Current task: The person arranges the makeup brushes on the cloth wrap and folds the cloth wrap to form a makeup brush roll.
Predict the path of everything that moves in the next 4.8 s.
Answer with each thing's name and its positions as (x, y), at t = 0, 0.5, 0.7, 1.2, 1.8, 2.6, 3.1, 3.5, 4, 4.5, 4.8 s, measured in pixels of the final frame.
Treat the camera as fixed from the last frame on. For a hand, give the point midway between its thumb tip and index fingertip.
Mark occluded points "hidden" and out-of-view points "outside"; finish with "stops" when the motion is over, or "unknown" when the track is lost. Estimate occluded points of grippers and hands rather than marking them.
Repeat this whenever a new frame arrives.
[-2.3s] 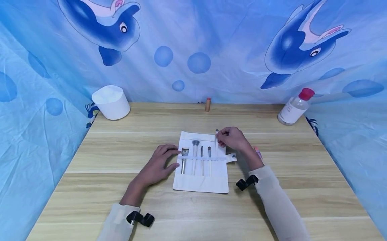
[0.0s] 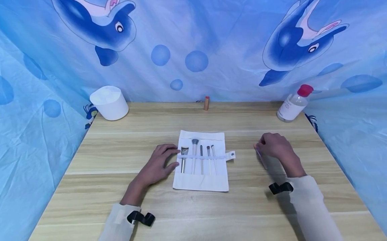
pink makeup brush: (259, 156) (257, 153) (254, 146) (228, 134) (221, 145) (221, 159) (221, 163) stops
right hand: (256, 146) (254, 150) (250, 141) (227, 127) (219, 139) (219, 150) (221, 154) (219, 156) (218, 151) (186, 176) (168, 186)

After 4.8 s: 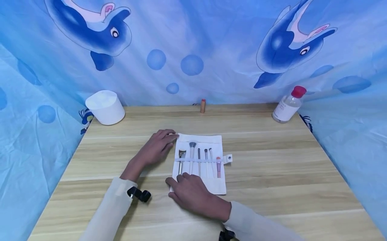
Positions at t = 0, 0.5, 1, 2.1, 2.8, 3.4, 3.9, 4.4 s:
white cloth brush wrap: (199, 164) (205, 160) (205, 155) (205, 154) (205, 153) (204, 150) stops
thin white makeup brush: (212, 162) (214, 155) (209, 143) (205, 145) stops
pink makeup brush: (218, 167) (223, 157) (213, 138) (209, 140) stops
left hand: (171, 141) (170, 144) (170, 174) (174, 167) (180, 170) (179, 158) (181, 161) (181, 157)
right hand: (165, 189) (184, 194) (227, 181) (231, 166) (228, 169) (228, 160) (225, 157) (225, 155)

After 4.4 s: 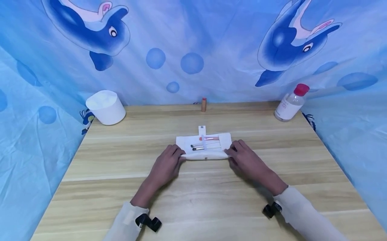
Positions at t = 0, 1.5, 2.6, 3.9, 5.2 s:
left hand: (181, 157) (179, 153) (178, 149) (187, 148) (190, 148)
right hand: (225, 155) (223, 153) (217, 146) (209, 149) (200, 150)

